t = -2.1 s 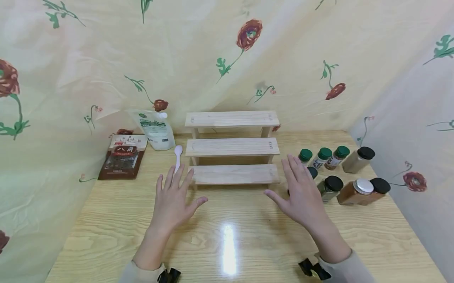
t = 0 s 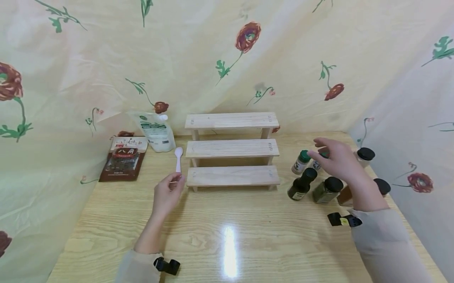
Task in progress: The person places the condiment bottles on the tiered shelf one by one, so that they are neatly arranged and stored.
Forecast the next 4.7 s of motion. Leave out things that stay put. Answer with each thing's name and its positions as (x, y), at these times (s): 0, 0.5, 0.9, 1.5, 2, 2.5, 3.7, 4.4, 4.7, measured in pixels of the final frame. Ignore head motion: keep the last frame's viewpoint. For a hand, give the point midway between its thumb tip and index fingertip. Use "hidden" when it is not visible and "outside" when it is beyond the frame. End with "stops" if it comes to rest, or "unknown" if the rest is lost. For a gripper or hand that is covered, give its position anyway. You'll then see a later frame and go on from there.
small green-capped spice bottle with beige powder: (301, 163) (301, 163) (300, 164) (299, 160) (302, 149) (303, 138) (287, 121) (267, 112) (261, 111)
left hand: (190, 175) (195, 180) (197, 180) stops
right hand: (318, 146) (312, 151) (309, 155) (309, 153) (310, 145) (313, 131) (298, 113) (277, 105) (272, 102)

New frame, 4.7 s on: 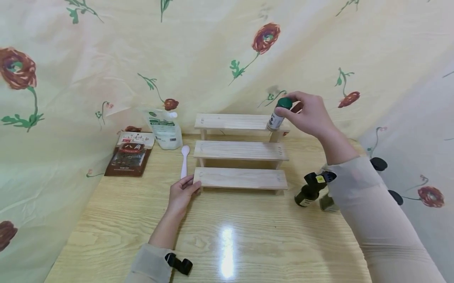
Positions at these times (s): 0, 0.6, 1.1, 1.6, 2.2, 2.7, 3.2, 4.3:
small green-capped spice bottle with beige powder: (279, 115) (266, 111) (253, 111) (240, 110) (226, 109) (220, 107) stops
right hand: (286, 106) (272, 102) (259, 101) (244, 100) (230, 98) (223, 97) (223, 98) (243, 104)

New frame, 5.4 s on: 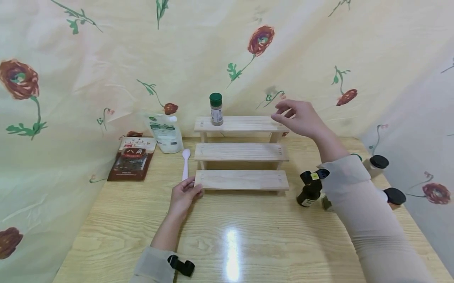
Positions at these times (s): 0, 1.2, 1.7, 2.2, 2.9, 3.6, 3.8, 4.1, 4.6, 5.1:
small green-capped spice bottle with blue-and-white label: (331, 165) (331, 165) (331, 165) (331, 165) (332, 167) (329, 167) (330, 162) (331, 155) (326, 139) (320, 128)
right hand: (281, 112) (320, 122) (327, 131) (334, 144) (342, 155) (336, 163) (337, 157) (340, 147) (336, 132) (329, 121)

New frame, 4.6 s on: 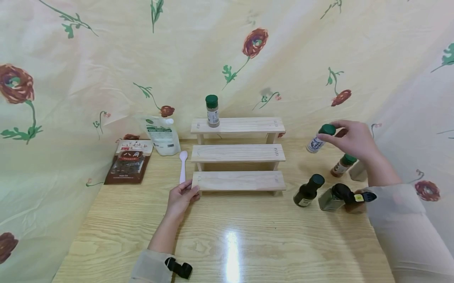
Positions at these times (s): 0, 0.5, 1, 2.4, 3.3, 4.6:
small green-capped spice bottle with blue-and-white label: (321, 138) (315, 128) (308, 123) (271, 113) (251, 110) (240, 111)
right hand: (331, 132) (324, 121) (316, 116) (278, 104) (256, 100) (248, 105)

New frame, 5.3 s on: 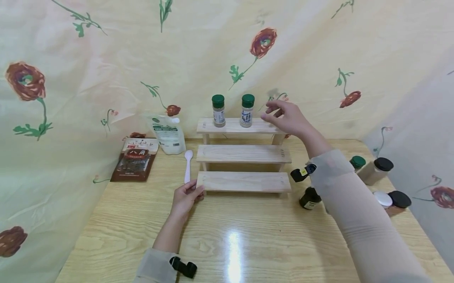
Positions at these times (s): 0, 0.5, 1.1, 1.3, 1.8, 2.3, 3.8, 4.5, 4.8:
right hand: (271, 111) (281, 114) (292, 119) (296, 121) (307, 120) (322, 125) (357, 144) (360, 152) (357, 157)

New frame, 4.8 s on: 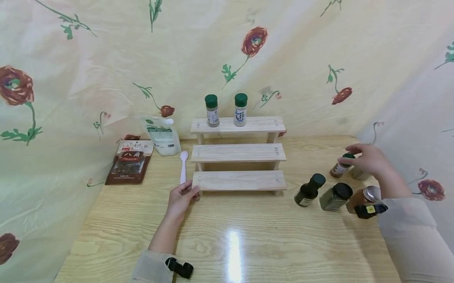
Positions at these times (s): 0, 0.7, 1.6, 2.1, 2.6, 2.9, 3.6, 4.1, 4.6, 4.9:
small green-capped spice bottle with reddish-brown powder: (342, 166) (340, 168) (333, 145) (321, 133) (304, 125) (300, 120) (283, 113) (271, 110) (264, 109) (264, 110)
right hand: (350, 153) (347, 160) (343, 137) (333, 124) (319, 115) (313, 110) (294, 103) (283, 100) (273, 99) (273, 101)

